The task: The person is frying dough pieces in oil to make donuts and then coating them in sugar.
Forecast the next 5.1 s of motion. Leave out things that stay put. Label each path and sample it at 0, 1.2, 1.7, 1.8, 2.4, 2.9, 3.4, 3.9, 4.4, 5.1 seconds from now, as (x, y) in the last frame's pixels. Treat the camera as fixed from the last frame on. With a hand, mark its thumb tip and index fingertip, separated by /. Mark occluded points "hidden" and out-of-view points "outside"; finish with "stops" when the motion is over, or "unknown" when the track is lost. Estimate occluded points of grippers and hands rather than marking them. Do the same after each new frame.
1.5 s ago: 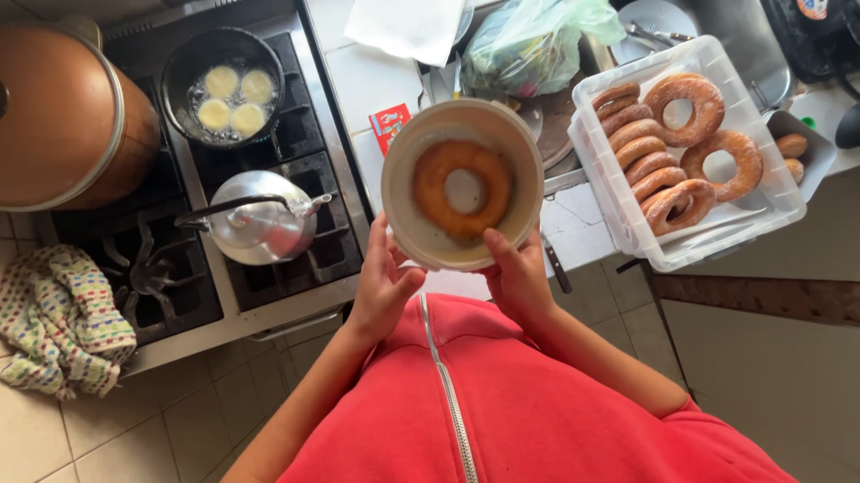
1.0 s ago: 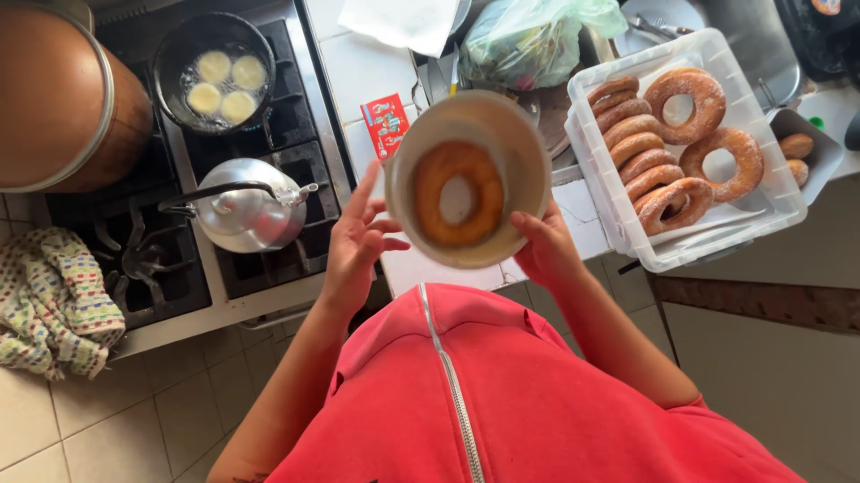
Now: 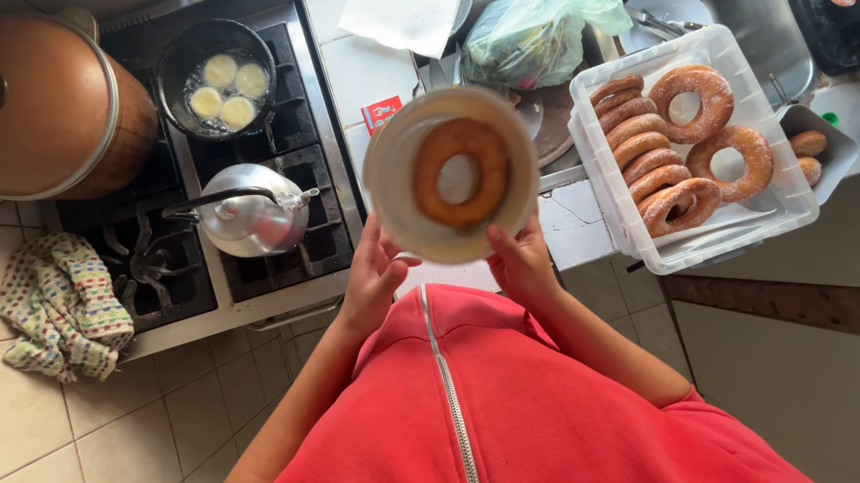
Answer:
round white plastic bowl: (454, 176) (480, 164) (460, 183) (465, 199) (463, 217) (463, 211) (464, 200) (460, 211) (463, 210) (456, 211)
golden ring donut: (461, 174) (468, 178) (468, 192) (454, 205) (458, 217) (455, 219) (455, 210) (452, 216) (462, 205) (448, 206)
left hand: (400, 265)/(390, 195) (372, 261)/(378, 187) (385, 220)/(389, 206) (366, 223)/(376, 215) (370, 232)/(373, 216) (342, 200)/(354, 169) (345, 202)/(366, 174) (413, 207)/(407, 198) (413, 216)/(409, 211) (407, 216)/(404, 210)
right hand: (498, 226)/(507, 186) (515, 229)/(529, 182) (503, 210)/(512, 186) (505, 220)/(510, 199) (501, 228)/(501, 203) (503, 229)/(505, 202) (504, 224)/(508, 200) (505, 226)/(509, 201) (510, 226)/(508, 205) (461, 242)/(453, 222)

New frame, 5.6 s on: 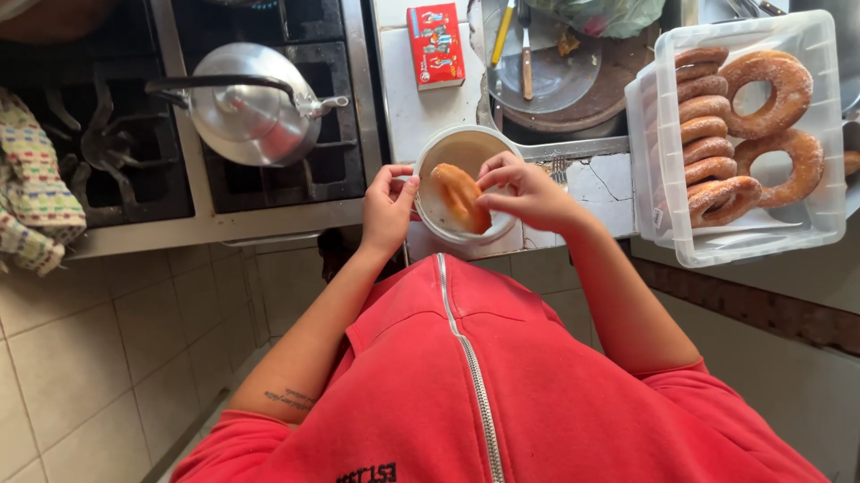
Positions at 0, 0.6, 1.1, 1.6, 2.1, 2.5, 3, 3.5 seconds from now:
round white plastic bowl: (468, 186) (471, 187) (478, 187) (477, 172) (460, 180) (455, 199) (439, 245) (439, 245)
golden ring donut: (460, 199) (466, 194) (474, 192) (468, 170) (454, 186) (456, 201) (600, 304) hidden
left hand: (416, 177)/(414, 172) (418, 178)/(415, 172) (423, 181)/(426, 158) (367, 166)/(383, 164) (381, 179)/(392, 173) (405, 192)/(397, 174) (630, 406)/(666, 305) outside
right hand: (481, 206)/(479, 194) (502, 212)/(512, 202) (516, 210)/(517, 190) (527, 190)/(531, 161) (518, 192)/(514, 161) (510, 216)/(540, 180) (587, 348)/(619, 301) outside

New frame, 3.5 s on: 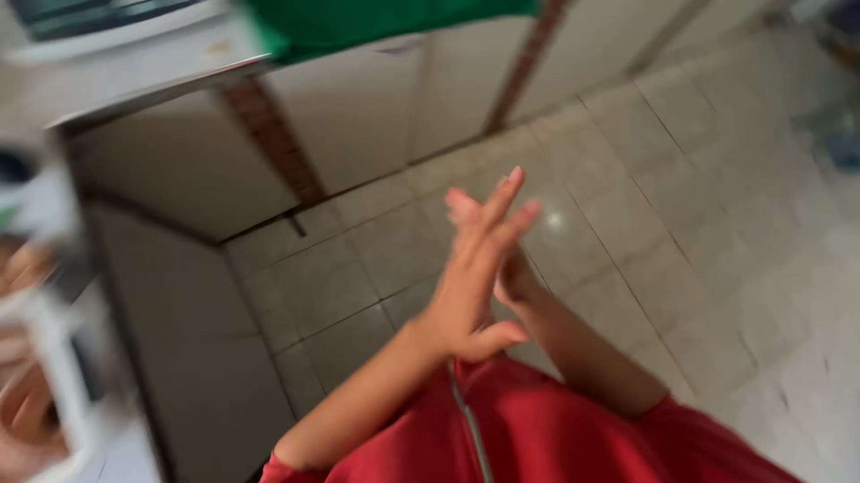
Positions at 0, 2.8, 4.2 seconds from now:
clear sugar container with red lid: hidden outside (324, 468)
left hand: (528, 329)/(527, 204) outside outside
right hand: (492, 255)/(483, 186) outside outside

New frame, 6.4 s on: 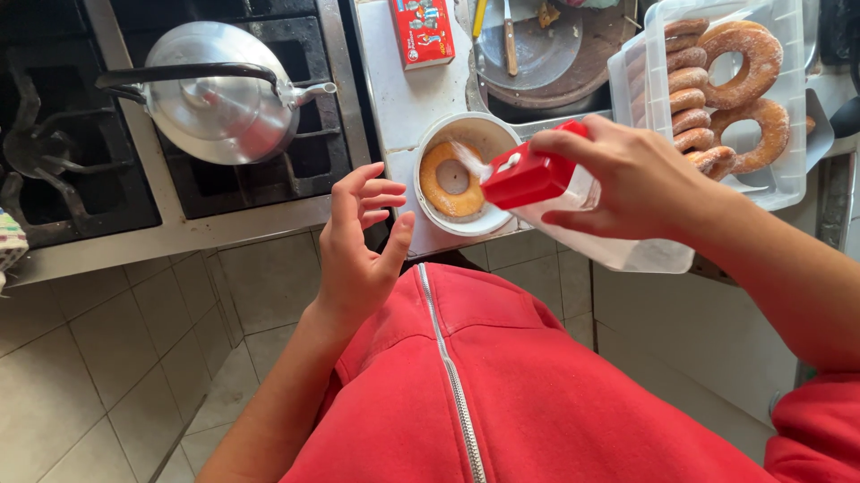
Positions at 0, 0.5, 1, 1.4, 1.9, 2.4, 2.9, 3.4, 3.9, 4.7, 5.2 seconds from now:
clear sugar container with red lid: (580, 199) (600, 203) (595, 207) (587, 222) (591, 220) (574, 220) (570, 221) (557, 214) (596, 202) (599, 202) (612, 204)
left hand: (410, 215)/(378, 168) (412, 216)/(378, 167) (407, 220)/(371, 173) (415, 219)/(379, 172) (408, 220)/(372, 172) (408, 218)/(368, 171) (408, 218)/(369, 170) (409, 216)/(371, 166) (407, 215)/(370, 167) (423, 218)/(397, 165) (436, 226)/(421, 173)
right hand: (550, 219)/(535, 145) (572, 220)/(555, 146) (567, 226)/(547, 149) (561, 249)/(533, 176) (558, 246)/(528, 175) (545, 251)/(508, 180) (538, 254)/(495, 177) (523, 244)/(495, 167) (565, 219)/(550, 136) (560, 207)/(562, 125) (581, 185)/(609, 112)

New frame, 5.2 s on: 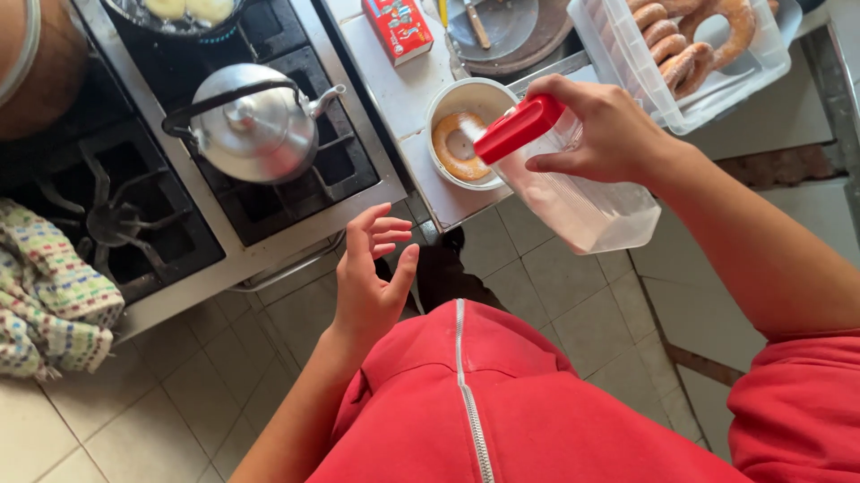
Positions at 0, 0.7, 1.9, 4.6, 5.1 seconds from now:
clear sugar container with red lid: (564, 174) (533, 204) outside hidden hidden
left hand: (414, 247)/(385, 205) (446, 249)/(425, 209) outside outside outside
right hand: (532, 166)/(531, 95) (528, 218)/(572, 156) outside outside outside

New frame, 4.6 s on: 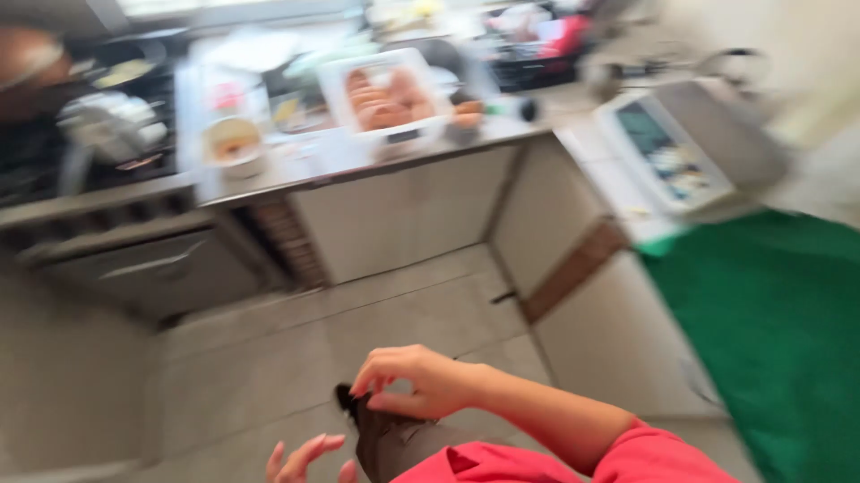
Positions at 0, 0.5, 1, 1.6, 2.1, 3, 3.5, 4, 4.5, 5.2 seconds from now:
golden ring donut: (235, 146) (235, 146) (247, 139) (213, 79) (206, 63) (219, 82) (221, 88) (221, 86) (226, 64) (380, 66)
left hand: (337, 461)/(305, 448) (136, 377)/(98, 373) (117, 219)/(96, 204) (172, 88)/(156, 74) (212, 105)/(203, 94) (221, 100)/(218, 101) (235, 112)/(233, 111) (232, 113)/(232, 108) (222, 97)/(220, 77) (243, 91)/(233, 77)
right hand: (375, 406)/(360, 392) (249, 236)/(249, 229) (268, 145)/(275, 133) (248, 106)/(241, 95) (241, 90)/(235, 77) (260, 117)/(270, 119) (248, 121)/(247, 112) (256, 115)/(255, 106) (247, 102)/(249, 91) (391, 80)/(402, 75)

